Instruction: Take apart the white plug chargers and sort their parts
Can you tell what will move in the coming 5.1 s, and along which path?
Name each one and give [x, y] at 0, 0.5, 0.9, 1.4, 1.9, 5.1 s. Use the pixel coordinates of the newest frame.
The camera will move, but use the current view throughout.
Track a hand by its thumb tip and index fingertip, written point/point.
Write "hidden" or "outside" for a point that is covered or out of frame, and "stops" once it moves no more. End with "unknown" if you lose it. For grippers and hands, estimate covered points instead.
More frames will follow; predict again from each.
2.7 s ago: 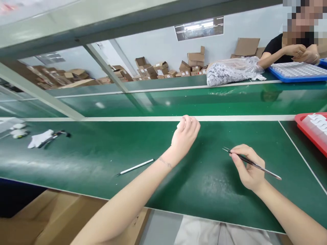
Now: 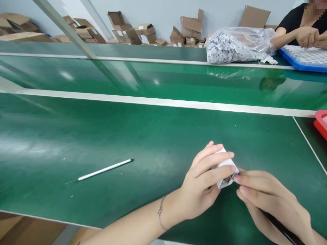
white plug charger: [225, 168] [226, 174] [225, 173] [227, 174] [225, 172] [223, 182]
black tweezers: [276, 222] [278, 212] [278, 213] [272, 213] [274, 213] [236, 190]
left hand: [220, 174]/[234, 173] [234, 184]/[234, 162] [236, 188]/[233, 156] [229, 178]/[236, 165] [233, 182]/[234, 158] [225, 184]/[230, 172]
right hand: [244, 189]/[235, 193] [247, 194]/[247, 194] [247, 187]/[241, 192] [246, 182]/[237, 189] [248, 190]/[243, 195] [247, 211]/[236, 196]

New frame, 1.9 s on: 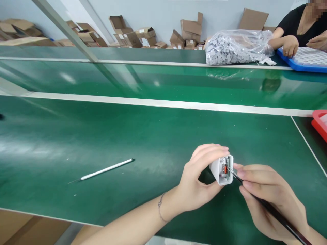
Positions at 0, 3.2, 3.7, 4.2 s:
white plug charger: [223, 169] [221, 179] [219, 173] [218, 171]
black tweezers: [269, 208] [234, 187] hidden hidden
left hand: [231, 179]/[232, 156] [223, 181]/[228, 169] [217, 174]/[226, 175] [215, 169]/[226, 172]
right hand: [245, 187]/[240, 190] [245, 208]/[233, 193] unknown

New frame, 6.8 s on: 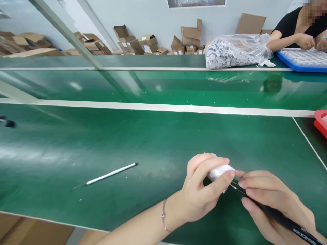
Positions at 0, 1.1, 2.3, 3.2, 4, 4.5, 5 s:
white plug charger: [222, 174] [223, 175] [222, 176] [224, 177] [208, 147] [205, 147] [204, 151]
black tweezers: [271, 213] [272, 215] [268, 215] [265, 211] [240, 149] stops
silver craft knife: [110, 174] [110, 174] [110, 174] [110, 174] [110, 174] [106, 177] [117, 92]
left hand: [219, 174]/[231, 176] [219, 175]/[232, 178] [215, 176]/[233, 177] [220, 177]/[235, 175] [220, 159]/[206, 140] [216, 155]/[202, 139] [218, 155]/[208, 138]
right hand: [247, 195]/[244, 200] [252, 199]/[247, 209] [243, 198]/[239, 206] [244, 191]/[239, 199] [242, 151]/[232, 142] [85, 187]/[96, 177] unknown

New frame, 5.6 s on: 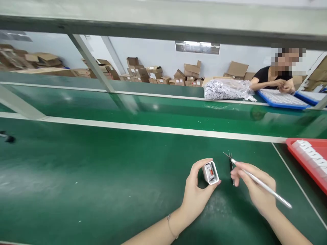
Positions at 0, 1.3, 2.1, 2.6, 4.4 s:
white plug charger: [211, 173] [219, 186] [211, 175] [214, 180] [216, 184]
silver craft knife: [258, 181] [251, 208] [253, 193] [246, 204] [240, 216]
left hand: [217, 179]/[210, 163] [224, 195]/[220, 174] [219, 182]/[212, 166] [219, 186]/[215, 169] [223, 195]/[215, 172]
right hand: [238, 171]/[234, 165] [235, 196]/[240, 207] [233, 187]/[233, 185] [232, 194]/[234, 198] [230, 193]/[233, 209]

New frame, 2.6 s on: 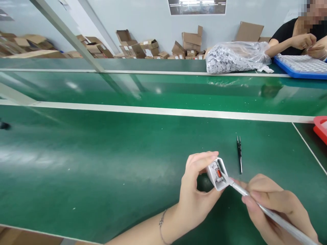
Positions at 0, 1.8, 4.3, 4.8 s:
white plug charger: [218, 174] [221, 179] [214, 196] [207, 178]
silver craft knife: [266, 210] [257, 221] hidden [258, 234]
left hand: [225, 181]/[220, 161] [230, 190]/[219, 166] [226, 194]/[208, 183] [211, 176]/[209, 177]
right hand: [245, 196]/[250, 210] [242, 195]/[247, 220] unknown

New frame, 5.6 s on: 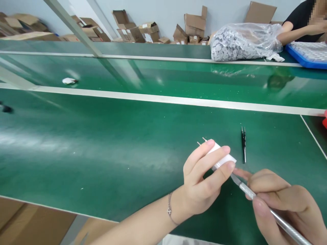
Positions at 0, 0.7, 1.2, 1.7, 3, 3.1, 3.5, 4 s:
silver craft knife: [273, 215] [272, 211] [281, 213] [287, 205] [291, 194] [291, 195] [290, 196] [289, 205]
left hand: [223, 162]/[229, 168] [223, 163]/[232, 164] [224, 164]/[232, 160] [224, 164]/[236, 167] [225, 163]/[234, 168] [225, 163]/[234, 168] [227, 165]/[236, 167] [228, 165]/[237, 167]
right hand: [252, 197]/[255, 213] [250, 192]/[253, 211] [260, 196]/[266, 211] [265, 187]/[277, 204] [268, 178]/[278, 195] [267, 178]/[278, 197] [267, 176]/[280, 197] [257, 186]/[274, 209]

